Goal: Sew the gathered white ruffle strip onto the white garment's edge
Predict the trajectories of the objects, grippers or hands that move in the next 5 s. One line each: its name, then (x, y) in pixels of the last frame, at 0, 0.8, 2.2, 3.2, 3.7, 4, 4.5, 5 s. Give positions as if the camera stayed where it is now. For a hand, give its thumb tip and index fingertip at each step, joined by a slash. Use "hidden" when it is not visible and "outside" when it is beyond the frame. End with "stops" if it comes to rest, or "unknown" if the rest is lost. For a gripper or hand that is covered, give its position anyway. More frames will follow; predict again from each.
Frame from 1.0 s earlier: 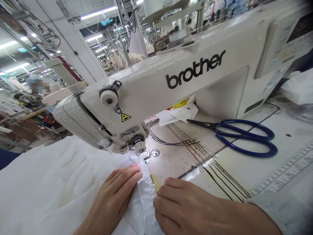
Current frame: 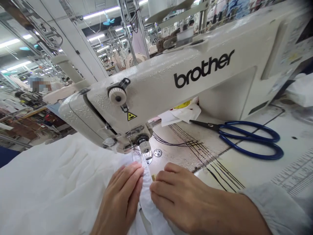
white garment: (59, 184) (56, 184) (52, 185) (50, 184) (51, 184) (52, 185) (55, 182) (59, 181)
gathered white ruffle strip: (149, 202) (147, 197) (149, 199) (148, 196) stops
left hand: (139, 182)/(146, 169) (133, 176)/(137, 166) (134, 180)/(146, 168) (132, 175)/(142, 169) (128, 181)/(139, 175) (133, 184)/(145, 174) (138, 182)/(148, 175) (135, 173)/(143, 166)
right hand: (157, 196)/(163, 206) (158, 200)/(165, 208) (157, 199)/(162, 205) (153, 186)/(156, 190) (157, 190)/(154, 193) (158, 200)/(151, 204) (161, 201)/(158, 205) (157, 190)/(155, 197)

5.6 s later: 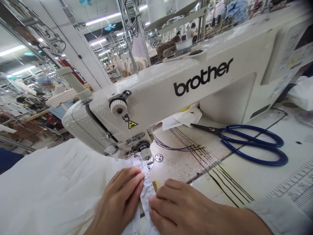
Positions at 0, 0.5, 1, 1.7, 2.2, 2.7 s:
white garment: (59, 188) (57, 190) (53, 191) (50, 200) (40, 214) (36, 231)
gathered white ruffle strip: (147, 204) (150, 204) (155, 210) (172, 227) (175, 224) outside
blue-handled scissors: (238, 139) (238, 139) (238, 139) (238, 139) (238, 139) (238, 151)
left hand: (138, 184)/(146, 177) (138, 176)/(146, 170) (136, 171)/(142, 164) (133, 171)/(138, 162) (126, 183)/(130, 177) outside
right hand: (161, 206)/(153, 211) (160, 203)/(152, 205) (156, 197)/(150, 199) (161, 198)/(157, 205) (185, 186)/(176, 186) (266, 161)/(248, 141)

